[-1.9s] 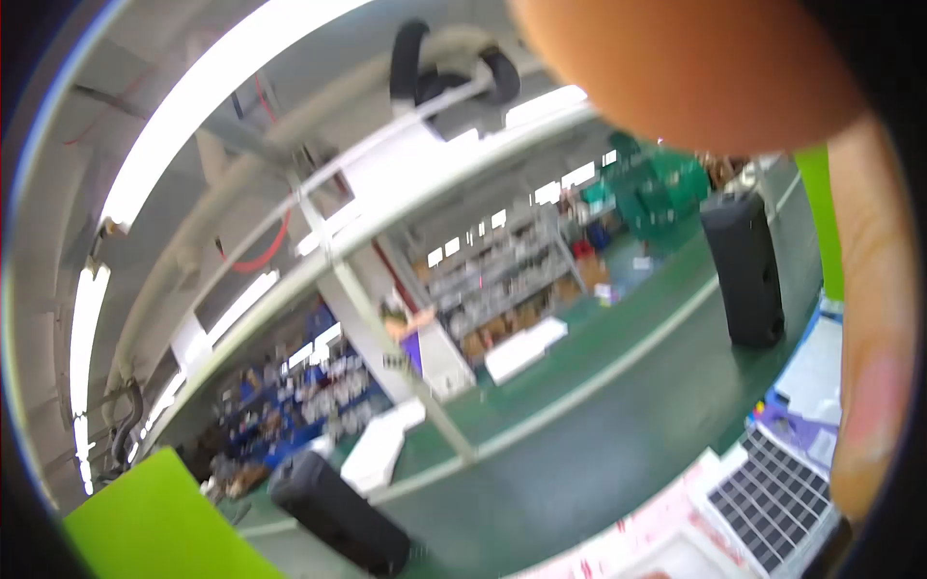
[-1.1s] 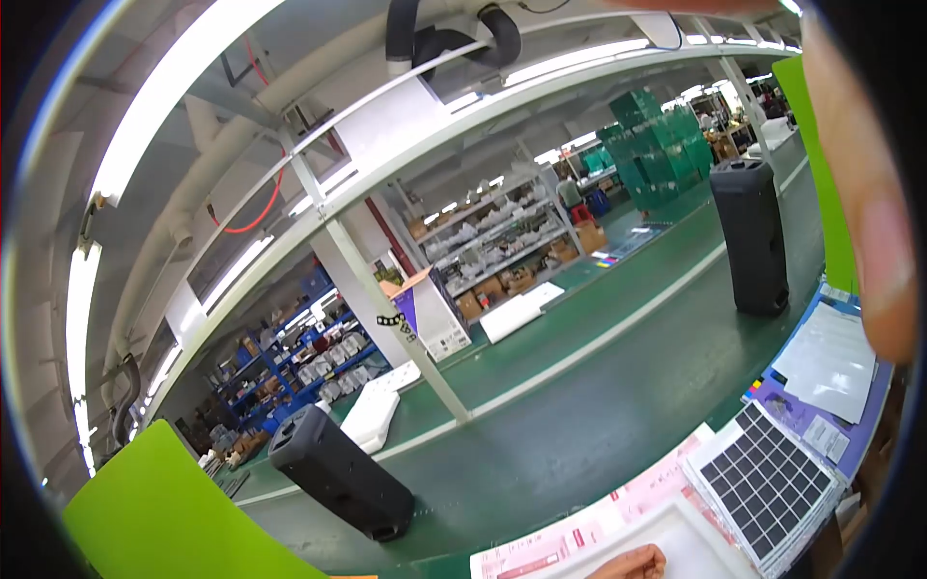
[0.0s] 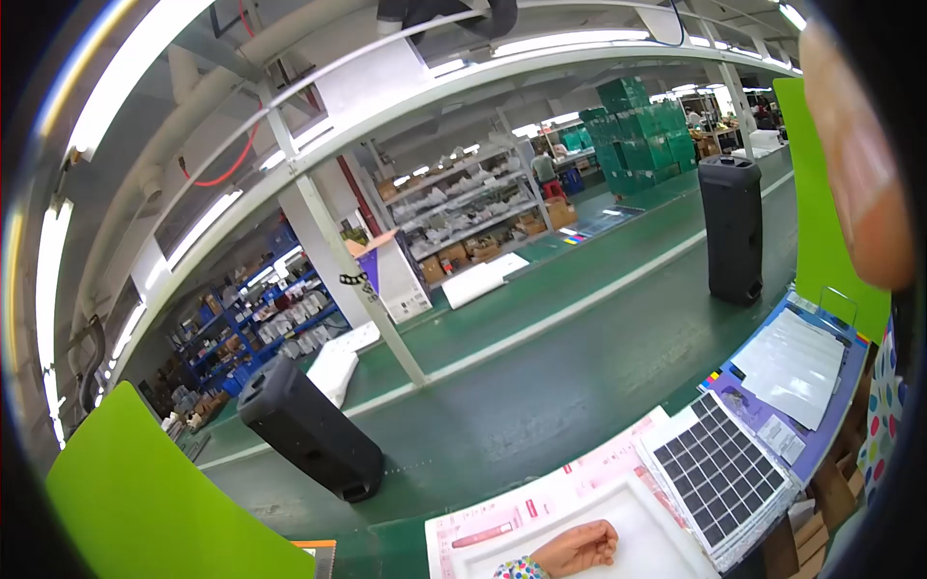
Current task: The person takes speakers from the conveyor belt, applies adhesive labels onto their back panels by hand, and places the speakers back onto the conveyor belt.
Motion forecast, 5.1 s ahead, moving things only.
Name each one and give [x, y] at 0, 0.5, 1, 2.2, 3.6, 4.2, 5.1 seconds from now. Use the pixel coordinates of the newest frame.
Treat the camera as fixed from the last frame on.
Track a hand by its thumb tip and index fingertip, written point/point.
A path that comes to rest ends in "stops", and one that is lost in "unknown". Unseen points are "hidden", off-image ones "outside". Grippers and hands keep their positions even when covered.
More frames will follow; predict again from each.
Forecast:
right hand: [764, 24]/[647, 14] [707, 339]/[702, 341] [701, 402]/[697, 397] [701, 407]/[700, 402] [705, 400]/[707, 396] [698, 406]/[699, 402] [698, 405]/[699, 401]

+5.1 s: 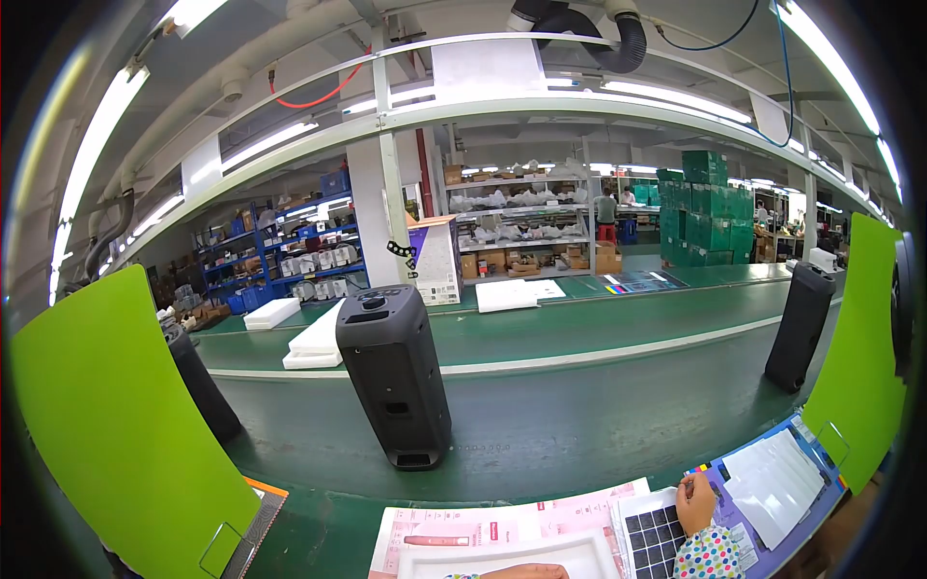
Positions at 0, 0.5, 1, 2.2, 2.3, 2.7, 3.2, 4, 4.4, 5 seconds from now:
black party speaker: [395, 378] [395, 378] [395, 378] [395, 378] [395, 378] [395, 378] [395, 378] [484, 479] outside outside
small black adhesive label: [687, 489] [687, 489] hidden [684, 490] [684, 490] [685, 490] [495, 341] [460, 239] [480, 386] [513, 500]

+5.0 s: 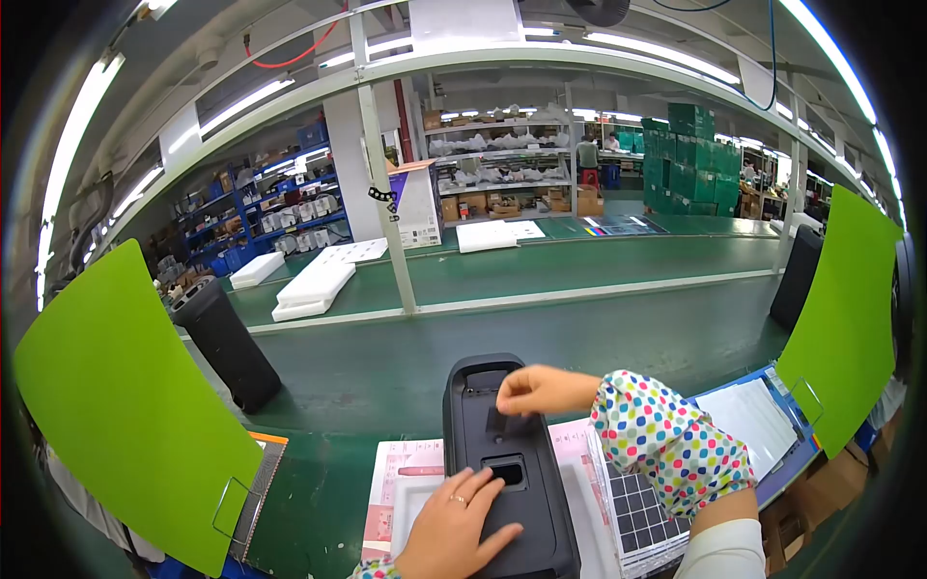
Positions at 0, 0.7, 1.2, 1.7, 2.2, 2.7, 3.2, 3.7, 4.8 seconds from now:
black party speaker: [507, 470] [503, 455] [505, 453] [506, 451] [506, 451] [506, 451] [507, 451] stops
small black adhesive label: [497, 418] [499, 437] [500, 436] [500, 437] [500, 437] [500, 438] [500, 437] [502, 437] hidden
left hand: [518, 531]/[501, 486] [519, 489]/[489, 457] unknown
right hand: [498, 407]/[501, 409] [494, 423]/[503, 428] [495, 423]/[503, 427] [495, 424]/[503, 427] [496, 423]/[504, 428] [497, 424]/[506, 428] [498, 426]/[505, 426] [502, 427]/[506, 423] [523, 414]/[514, 401]

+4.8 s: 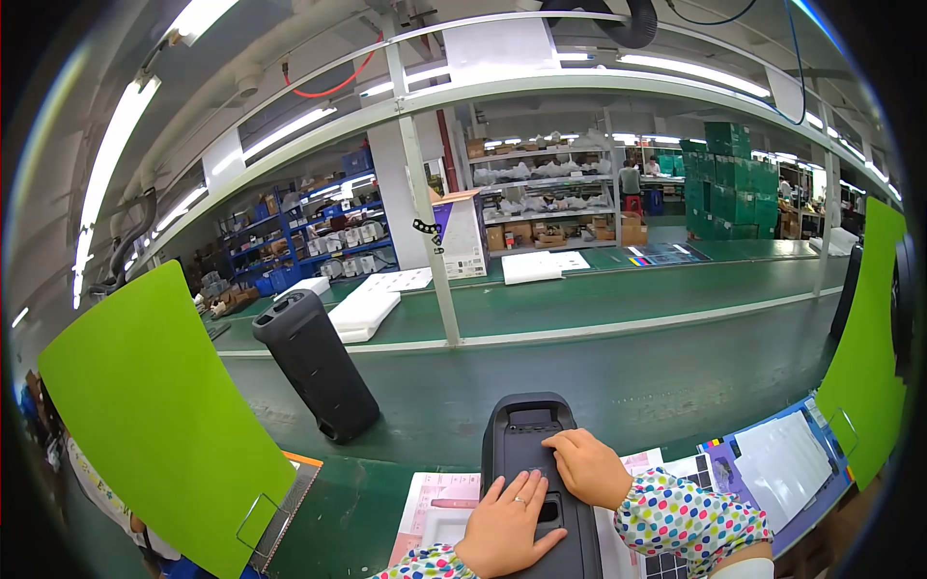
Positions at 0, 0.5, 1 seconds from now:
left hand: [561, 530]/[540, 477] [569, 530]/[542, 478] outside
right hand: [558, 457]/[551, 443] [562, 456]/[552, 442] [527, 416]/[533, 390]

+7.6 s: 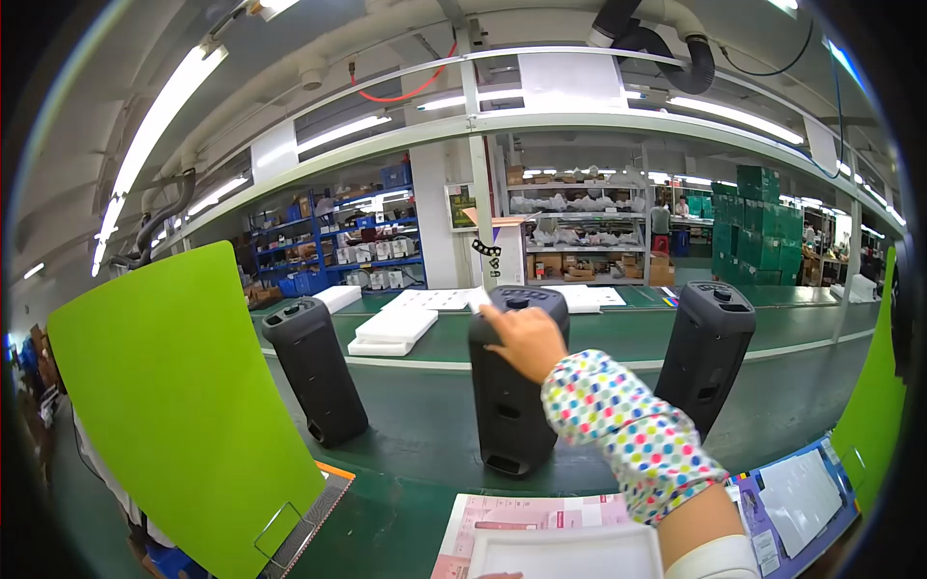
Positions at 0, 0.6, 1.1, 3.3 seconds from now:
small black adhesive label: hidden [591, 333] [598, 368] [594, 498]

